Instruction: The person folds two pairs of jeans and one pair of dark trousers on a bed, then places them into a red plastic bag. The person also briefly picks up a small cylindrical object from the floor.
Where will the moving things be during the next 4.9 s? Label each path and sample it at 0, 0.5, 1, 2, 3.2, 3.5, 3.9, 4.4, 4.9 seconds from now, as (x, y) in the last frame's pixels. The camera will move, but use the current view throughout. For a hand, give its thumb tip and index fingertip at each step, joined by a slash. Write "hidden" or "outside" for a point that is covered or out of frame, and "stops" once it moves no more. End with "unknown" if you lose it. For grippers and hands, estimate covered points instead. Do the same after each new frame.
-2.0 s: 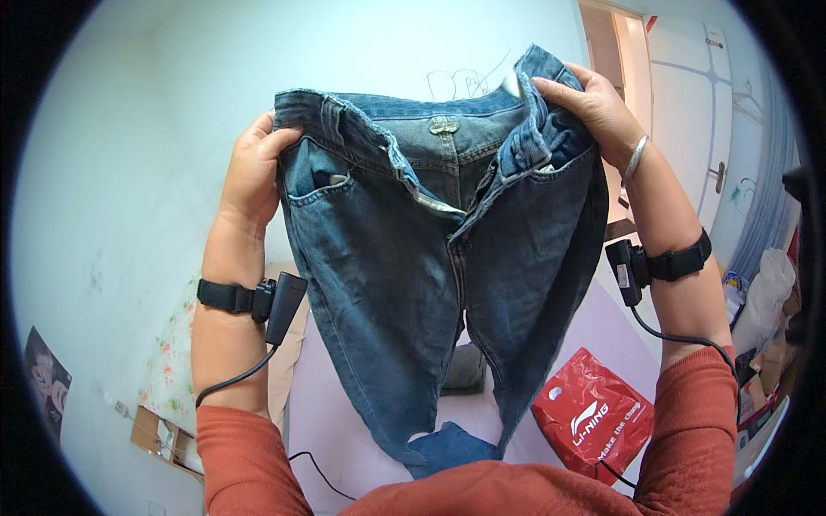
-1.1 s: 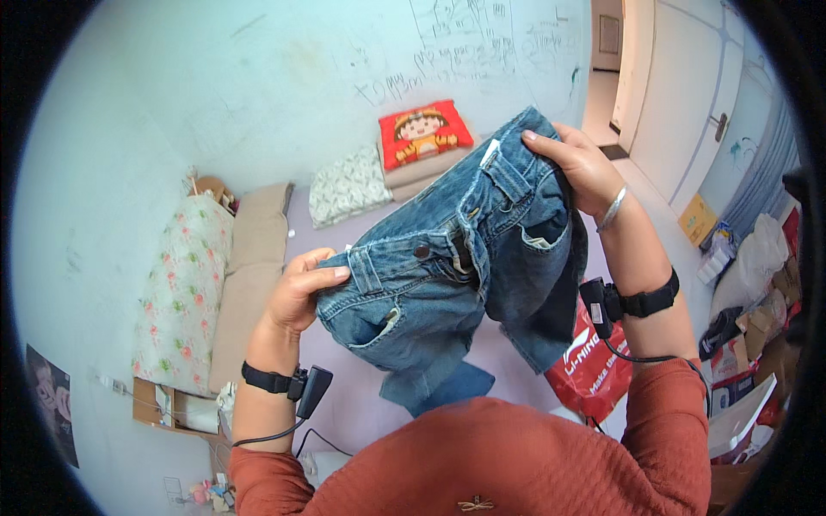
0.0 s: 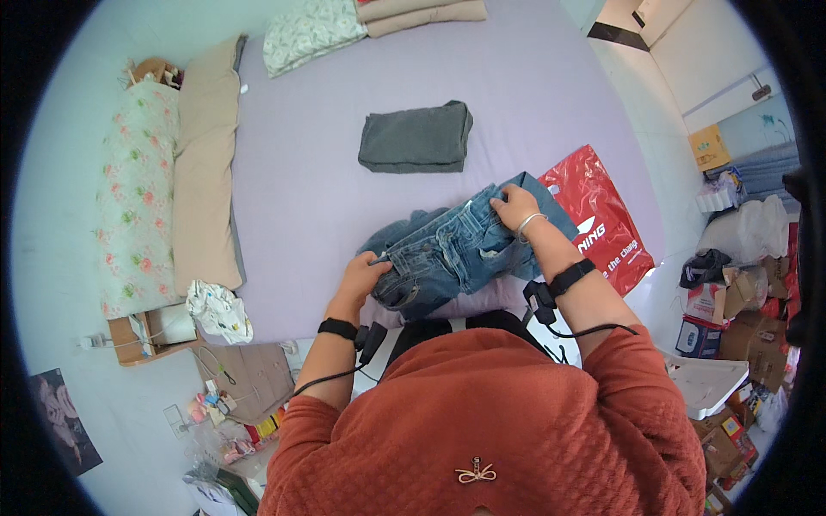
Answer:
left hand: (389, 264)/(383, 267) (401, 262)/(398, 249) (428, 256)/(416, 260) (443, 267)/(442, 256) (434, 262)/(429, 255) (428, 261)/(423, 255) (405, 246)/(403, 240) (413, 248)/(410, 243) (413, 248)/(408, 245)
right hand: (491, 200)/(502, 194) (443, 247)/(449, 237) (445, 238)/(450, 236) (452, 278)/(462, 266) (446, 275)/(448, 266) (445, 278)/(446, 268) (435, 277)/(434, 271) (447, 282)/(445, 276) (464, 292)/(464, 288)

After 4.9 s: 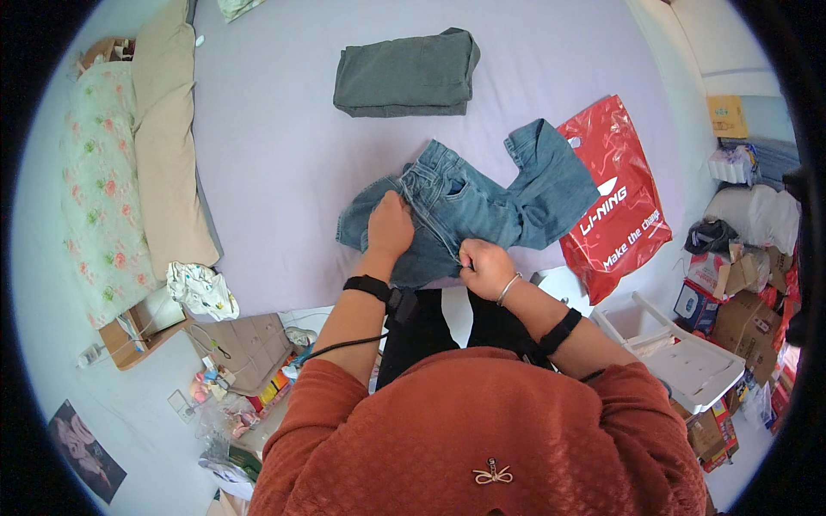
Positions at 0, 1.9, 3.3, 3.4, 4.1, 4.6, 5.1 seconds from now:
faded blue jeans: (467, 210) (469, 235) (467, 235) (468, 236) (466, 239) (465, 241) (494, 238)
left hand: (405, 211)/(399, 207) (439, 199)/(443, 205) (441, 217)/(430, 232) (440, 220)/(428, 233) (438, 224)/(446, 218) (448, 235)/(453, 221) (482, 311)/(499, 295)
right hand: (468, 267)/(468, 263) (458, 205)/(469, 197) (451, 229)/(462, 230) (450, 227)/(461, 229) (454, 223)/(463, 228) (457, 212)/(464, 224) (471, 229)/(485, 182)

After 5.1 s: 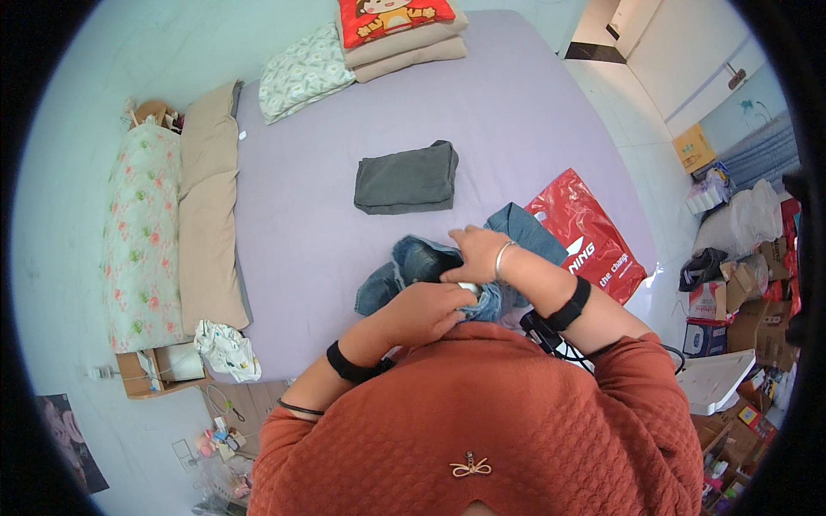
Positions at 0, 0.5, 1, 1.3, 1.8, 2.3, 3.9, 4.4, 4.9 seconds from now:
faded blue jeans: (465, 273) (462, 269) (439, 224) (438, 210) (445, 225) (418, 158) (461, 41) (492, 80) (462, 197)
left hand: (458, 317)/(469, 305) (375, 301)/(368, 294) (313, 228)/(292, 227) (231, 182)/(212, 173) (145, 268)/(144, 190) (370, 52)/(381, 54) unknown
right hand: (450, 273)/(460, 245) (530, 191)/(521, 189) (574, 128)/(559, 127) (600, 164)/(585, 76) unknown

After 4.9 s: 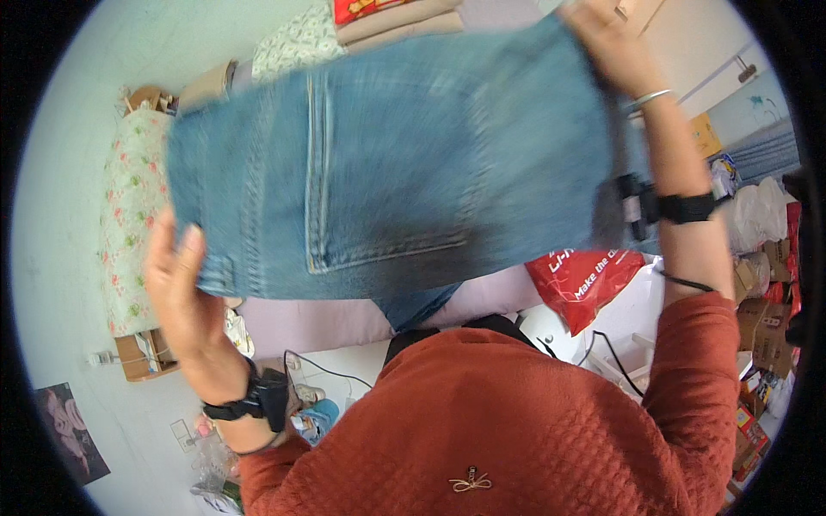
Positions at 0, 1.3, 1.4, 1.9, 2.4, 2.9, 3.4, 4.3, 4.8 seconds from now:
faded blue jeans: (432, 174) (450, 262) (447, 265) (448, 251) (449, 252) (447, 250) (451, 247) (476, 244) (495, 238)
left hand: (194, 235)/(193, 197) (301, 317)/(306, 323) (295, 318)/(299, 324) (382, 281)/(381, 272) (469, 296)/(477, 283) (462, 265)/(462, 259) (424, 217)/(420, 216) (484, 245)/(493, 225) (461, 224)/(456, 197)
right hand: (577, 29)/(566, 11) (479, 286)/(475, 296) (482, 292)/(478, 300) (485, 234)/(488, 234) (463, 203)/(465, 201) (461, 201)/(462, 200) (467, 254)/(468, 246) (487, 246)/(497, 224) (538, 229)/(562, 215)

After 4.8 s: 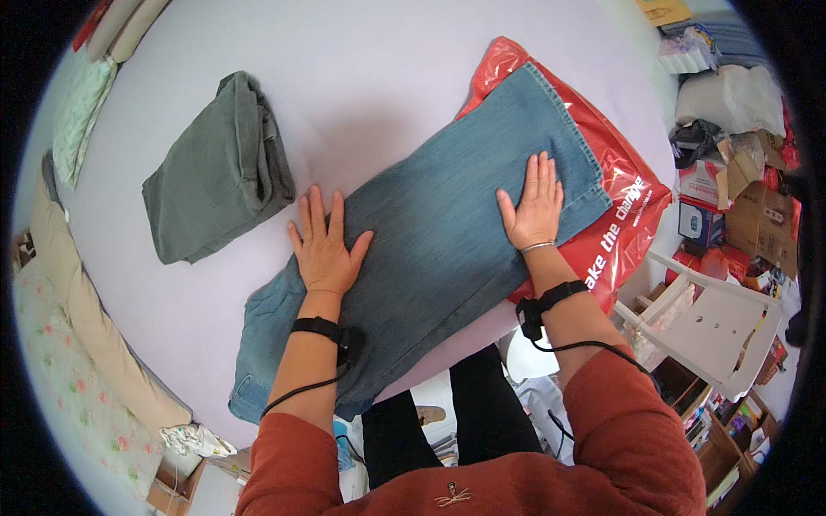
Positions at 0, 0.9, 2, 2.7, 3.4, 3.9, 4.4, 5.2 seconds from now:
faded blue jeans: (423, 245) (423, 245) (426, 266) (396, 281) stops
left hand: (364, 232)/(336, 192) (366, 241)/(335, 202) (379, 368)/(375, 359) (392, 331)/(384, 311) (374, 309)/(363, 278) (372, 297)/(353, 264) (373, 274)/(361, 274) (359, 263)/(347, 257)
right hand: (501, 190)/(538, 156) (502, 144)/(519, 102) (606, 170)/(601, 171) (504, 221)/(512, 202) (444, 187)/(437, 155) (458, 155)/(455, 133) (457, 202)/(460, 196) (431, 194)/(431, 183)

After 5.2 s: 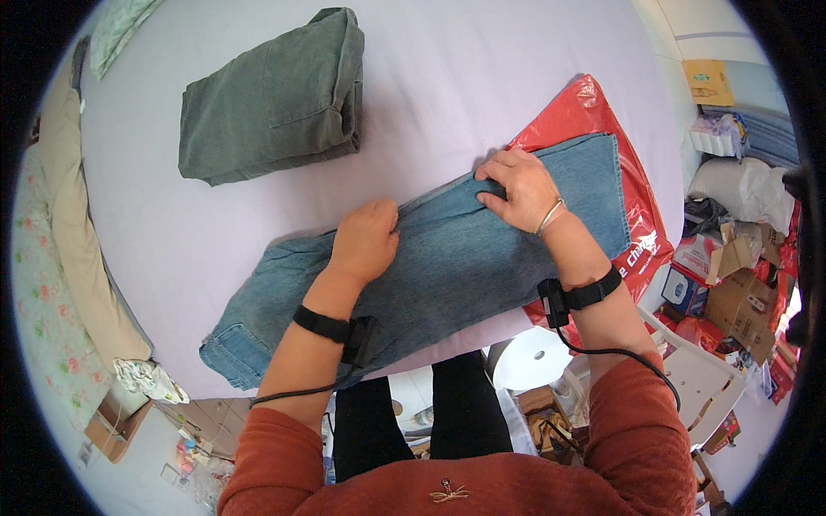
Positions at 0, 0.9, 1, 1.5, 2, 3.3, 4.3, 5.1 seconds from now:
faded blue jeans: (426, 264) (393, 278) (393, 278) (403, 272) (364, 301) (361, 295) (342, 294) (364, 299)
left hand: (395, 234)/(387, 225) (439, 267)/(426, 217) (437, 271)/(423, 222) (422, 319)/(408, 275) (357, 302)/(382, 272) (305, 355)/(301, 335) (339, 361)/(331, 350) (409, 442)/(381, 379)
right hand: (487, 189)/(491, 179) (558, 183)/(578, 156) (592, 184)/(611, 162) (600, 208)/(621, 200) (481, 321)/(485, 282) (392, 223)/(426, 200) (363, 299)/(363, 265) (420, 343)/(422, 319)

